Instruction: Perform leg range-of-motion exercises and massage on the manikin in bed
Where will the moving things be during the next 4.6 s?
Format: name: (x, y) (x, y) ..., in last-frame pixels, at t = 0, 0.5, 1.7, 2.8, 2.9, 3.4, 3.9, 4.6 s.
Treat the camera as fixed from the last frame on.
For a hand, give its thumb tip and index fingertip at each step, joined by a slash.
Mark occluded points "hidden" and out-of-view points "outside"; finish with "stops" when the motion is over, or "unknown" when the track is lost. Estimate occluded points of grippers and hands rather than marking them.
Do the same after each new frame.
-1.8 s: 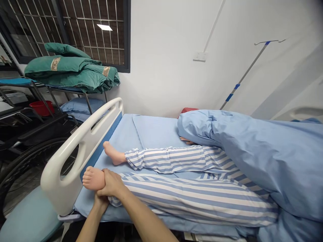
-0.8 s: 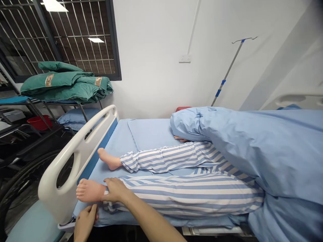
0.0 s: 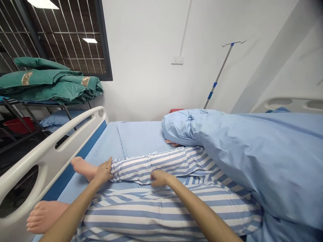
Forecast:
manikin's right leg in striped pajamas: (160, 165) (154, 160) (157, 151) (164, 140) (159, 147) (156, 154) (172, 132) (161, 145)
left hand: (111, 173)/(112, 158) (104, 160)/(110, 151) (112, 172)/(112, 161) (117, 165)/(118, 155) (106, 163)/(109, 153) (101, 167)/(105, 156) (139, 169)/(138, 162) (109, 164)/(111, 155)
right hand: (153, 186)/(151, 180) (156, 187)/(154, 184) (155, 166)/(156, 161) (167, 156)/(167, 149) (163, 164)/(162, 157) (160, 172)/(159, 165) (171, 154)/(174, 143) (165, 162)/(164, 152)

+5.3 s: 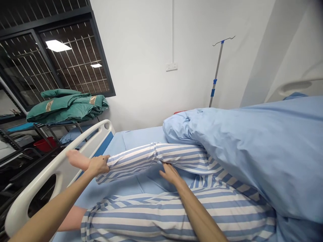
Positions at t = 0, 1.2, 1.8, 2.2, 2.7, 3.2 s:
manikin's right leg in striped pajamas: (156, 153) (163, 141) (155, 161) (154, 162) (152, 160) (152, 164)
left hand: (107, 169)/(109, 161) (120, 163)/(120, 155) (109, 177)/(111, 168) (109, 179)/(110, 171) (106, 169)/(107, 162) (107, 178)/(107, 170)
right hand: (162, 171)/(161, 161) (165, 159)/(165, 148) (163, 180)/(161, 167) (163, 179)/(161, 168) (163, 179)/(161, 168) (162, 182)/(161, 172)

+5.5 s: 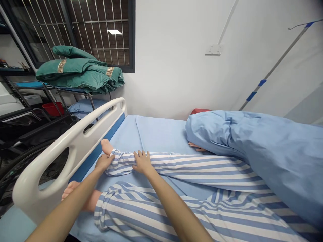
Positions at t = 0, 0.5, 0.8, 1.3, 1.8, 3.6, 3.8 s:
manikin's left leg in striped pajamas: (187, 218) (187, 218) (187, 218) outside outside outside hidden
left hand: (115, 154)/(112, 161) (120, 154)/(122, 150) (117, 161)/(120, 151) (113, 218)/(125, 192) (101, 200)/(115, 186) (140, 228)/(147, 212) (117, 213)/(128, 196)
right hand: (133, 167)/(134, 152) (134, 168)/(134, 152) (135, 168)/(135, 152) (151, 181)/(148, 168) outside outside outside

